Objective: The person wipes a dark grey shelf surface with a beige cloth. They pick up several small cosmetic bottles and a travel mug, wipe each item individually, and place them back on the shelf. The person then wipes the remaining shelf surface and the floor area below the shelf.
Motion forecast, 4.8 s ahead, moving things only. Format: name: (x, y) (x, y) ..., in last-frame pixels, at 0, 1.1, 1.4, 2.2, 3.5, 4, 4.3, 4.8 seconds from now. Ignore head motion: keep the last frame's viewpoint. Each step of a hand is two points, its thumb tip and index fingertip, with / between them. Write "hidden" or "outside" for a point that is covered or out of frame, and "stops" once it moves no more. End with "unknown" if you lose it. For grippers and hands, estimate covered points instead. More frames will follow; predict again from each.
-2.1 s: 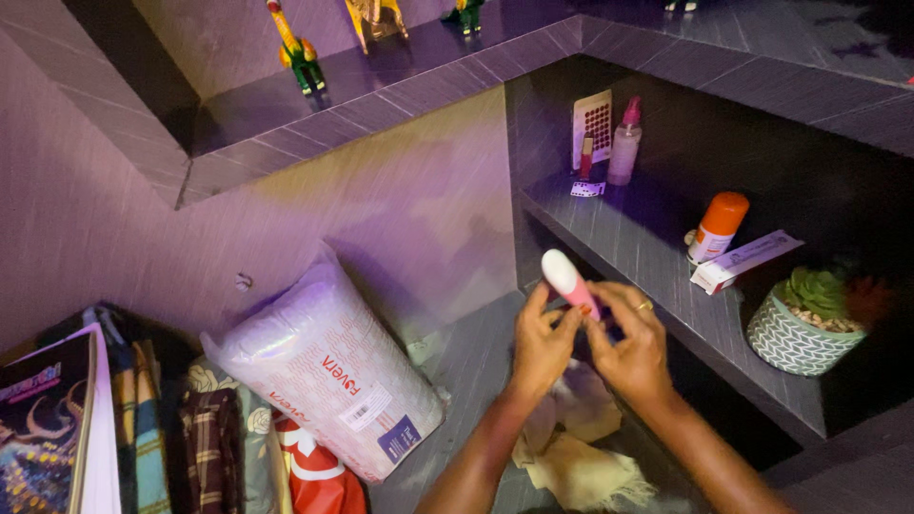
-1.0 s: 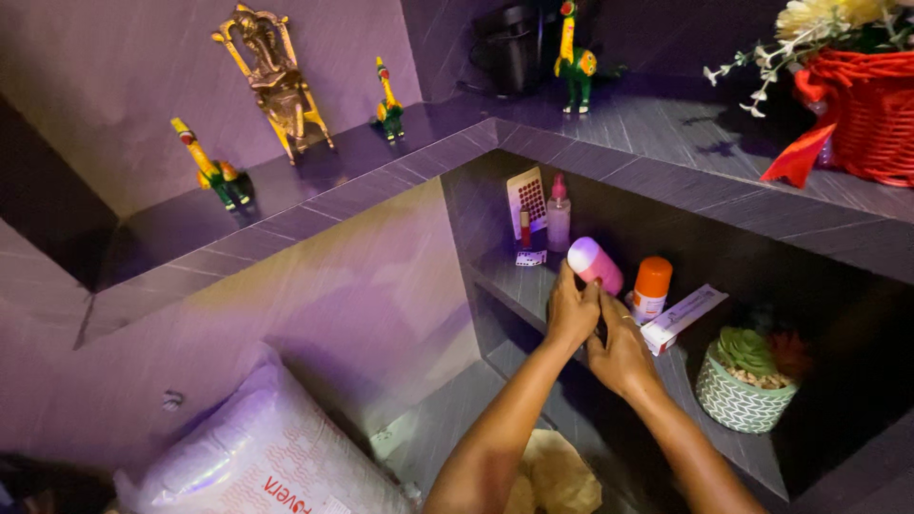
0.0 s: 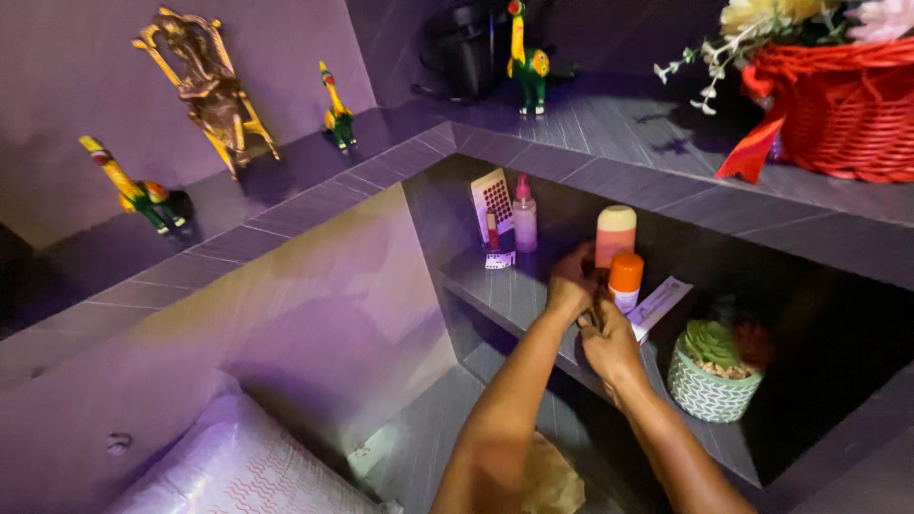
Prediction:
pink bottle with white cap: (614, 238) (615, 265) (615, 265) (598, 269) (550, 249) (552, 248) (551, 249) (590, 241)
white can with orange cap: (624, 283) (624, 283) (624, 283) (624, 283) (593, 290) (611, 255) stops
left hand: (602, 272)/(603, 250) (575, 271)/(573, 241) (562, 275)/(550, 240) (592, 277)/(589, 257) (566, 257)/(538, 228) (569, 261)/(555, 249) (564, 261)/(550, 250) (581, 258)/(576, 241)
right hand: (584, 325)/(583, 301) (584, 323)/(589, 288) (578, 329)/(587, 292) (577, 323)/(582, 292) (610, 305)/(596, 289) (611, 264)/(633, 246) (602, 265)/(629, 235) (601, 257)/(632, 237)

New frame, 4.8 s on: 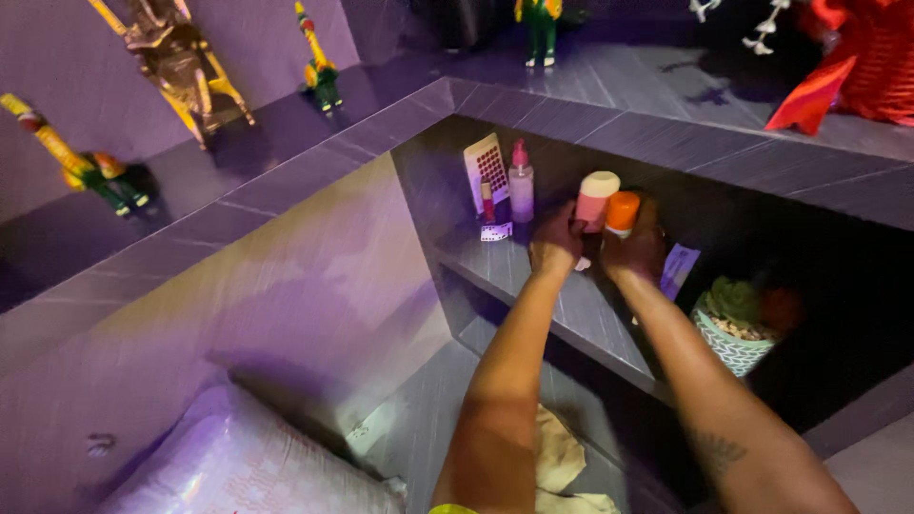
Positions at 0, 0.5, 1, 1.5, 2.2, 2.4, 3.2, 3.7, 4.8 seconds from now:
pink bottle with white cap: (594, 201) (586, 188) (591, 195) (590, 206) (601, 200) (600, 201) (598, 219) stops
white can with orange cap: (620, 220) (623, 212) (621, 214) (623, 211) (626, 213) (625, 214) (624, 215) (624, 247) (624, 247)
left hand: (581, 222)/(575, 205) (590, 216)/(567, 189) (580, 222)/(573, 188) (594, 227)/(572, 200) (587, 213)/(576, 195) (587, 211)/(577, 191) (566, 202)/(547, 182) (527, 201)/(515, 187) (560, 229)/(538, 187)
right hand: (603, 219)/(635, 197) (608, 226)/(647, 184) (611, 228)/(652, 180) (595, 228)/(659, 177) (610, 224)/(657, 179) (604, 223)/(659, 179) (612, 232)/(642, 186) (561, 251)/(553, 217) (572, 261)/(564, 222)

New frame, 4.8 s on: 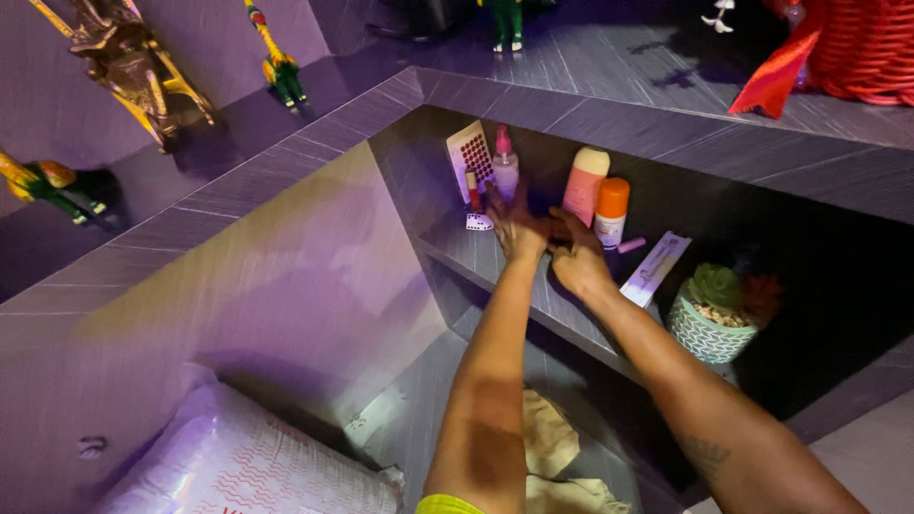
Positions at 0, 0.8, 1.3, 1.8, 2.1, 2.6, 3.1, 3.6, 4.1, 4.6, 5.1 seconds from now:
clear spray bottle with pink top: (504, 164) (512, 193) (534, 219) (522, 218) (506, 255) (470, 336) (443, 420) (426, 455) (426, 447) (416, 468) (417, 463)
beige cloth: (558, 455) (558, 455) (558, 455) (558, 455) (558, 455) (558, 455) (558, 455) (523, 509) (468, 461) (474, 486) (474, 493)
left hand: (547, 218)/(522, 176) (520, 230)/(518, 221) (516, 232)/(514, 222) (531, 246)/(492, 210) (525, 283)/(491, 242) (498, 354)/(463, 318) (479, 434)/(436, 399) (466, 469)/(428, 440) (458, 473)/(431, 437) (434, 492)/(436, 444) (419, 479)/(421, 432)
right hand: (560, 251)/(550, 212) (559, 247)/(556, 221) (556, 249)/(553, 230) (536, 259)/(538, 247) (532, 268)/(529, 254) (504, 333)/(496, 322) (497, 404)/(483, 396) outside/(485, 508) (482, 477)/(472, 447) (479, 462)/(470, 437) (478, 464)/(469, 436)

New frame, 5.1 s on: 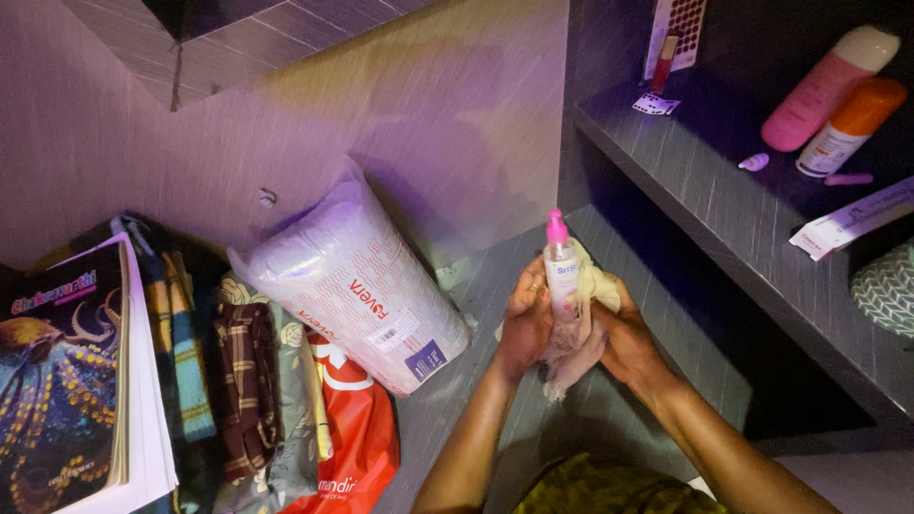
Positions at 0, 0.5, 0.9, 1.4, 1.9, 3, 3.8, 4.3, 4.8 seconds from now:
clear spray bottle with pink top: (561, 266) (561, 263) (563, 276) (552, 255) (565, 282) (561, 264) (568, 279) (620, 207) (700, 108)
beige cloth: (583, 317) (587, 318) (621, 276) (588, 269) (597, 321) (593, 335) (578, 365) (595, 352) (595, 352)
left hand: (548, 285)/(554, 251) (563, 288)/(560, 258) (556, 293)/(567, 264) (562, 289)/(551, 251) (576, 293)/(554, 267) (574, 287)/(551, 255) (575, 294)/(557, 262) (628, 231)/(601, 190) (673, 148)/(678, 106)
right hand: (591, 297)/(587, 274) (589, 301)/(592, 287) (626, 284)/(642, 252) (584, 316)/(573, 283) (595, 298)/(600, 278) (592, 314)/(589, 292) (583, 329)/(586, 281) (626, 242)/(635, 198) (675, 143)/(693, 127)

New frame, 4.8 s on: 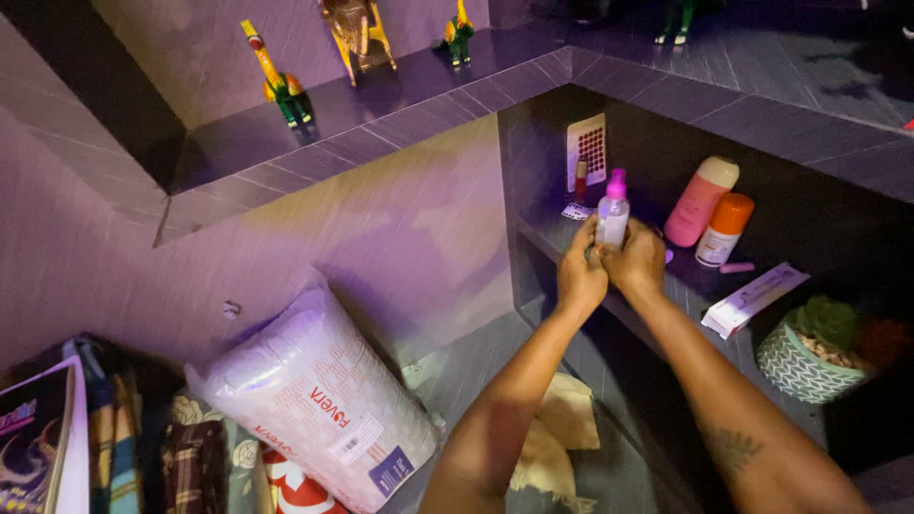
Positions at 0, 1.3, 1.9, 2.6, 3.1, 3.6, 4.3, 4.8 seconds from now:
clear spray bottle with pink top: (613, 213) (640, 203) stops
beige cloth: (558, 443) (558, 443) (558, 443) (541, 436) (538, 430) (523, 434) (494, 429) (475, 402)
left hand: (598, 245)/(595, 212) (618, 223)/(624, 206) (589, 252)/(578, 222) (535, 441)/(510, 408) (530, 456)/(496, 425) (497, 450)/(481, 419) (498, 436)/(462, 418) (476, 401)/(445, 390)
right hand: (601, 241)/(614, 228) (627, 225)/(629, 212) (581, 248)/(578, 234) (560, 317)/(543, 299) (545, 464)/(526, 427) (532, 474)/(511, 439) (517, 472)/(501, 444) (516, 466)/(491, 410)

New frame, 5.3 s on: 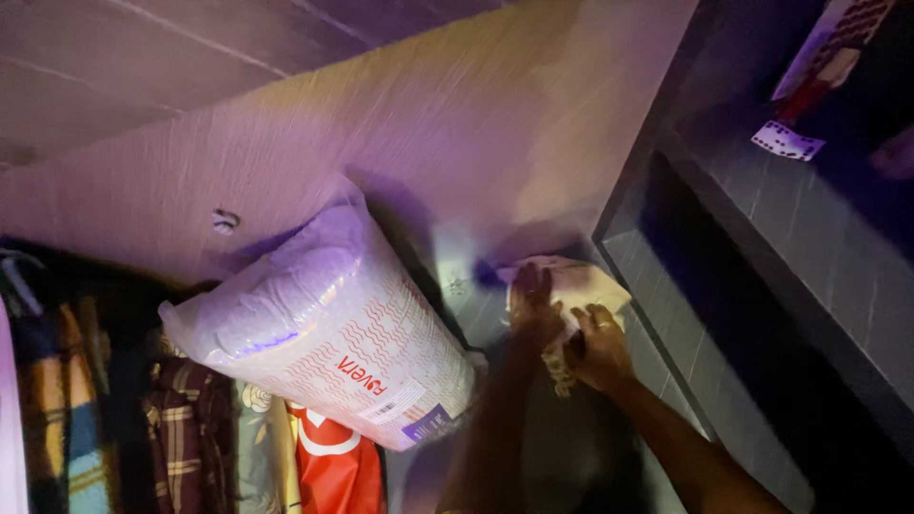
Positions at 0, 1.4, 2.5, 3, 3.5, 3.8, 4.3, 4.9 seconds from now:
beige cloth: (566, 303) (533, 310) (603, 423) (722, 410) (897, 374) (854, 314) (783, 200) (768, 265)
left hand: (562, 304)/(546, 270) (533, 313)/(514, 283) (603, 427)/(590, 390) (696, 424)/(696, 381) (795, 358)/(827, 321) (754, 291)/(780, 255) (695, 198)/(714, 162) (704, 264)/(725, 230)
right hand: (571, 346)/(575, 305) (532, 334)/(532, 297) (619, 419)/(615, 409) (721, 448)/(714, 425) (795, 390)/(842, 340) (763, 325)/(798, 276) (698, 231)/(724, 174) (706, 291)/(736, 255)

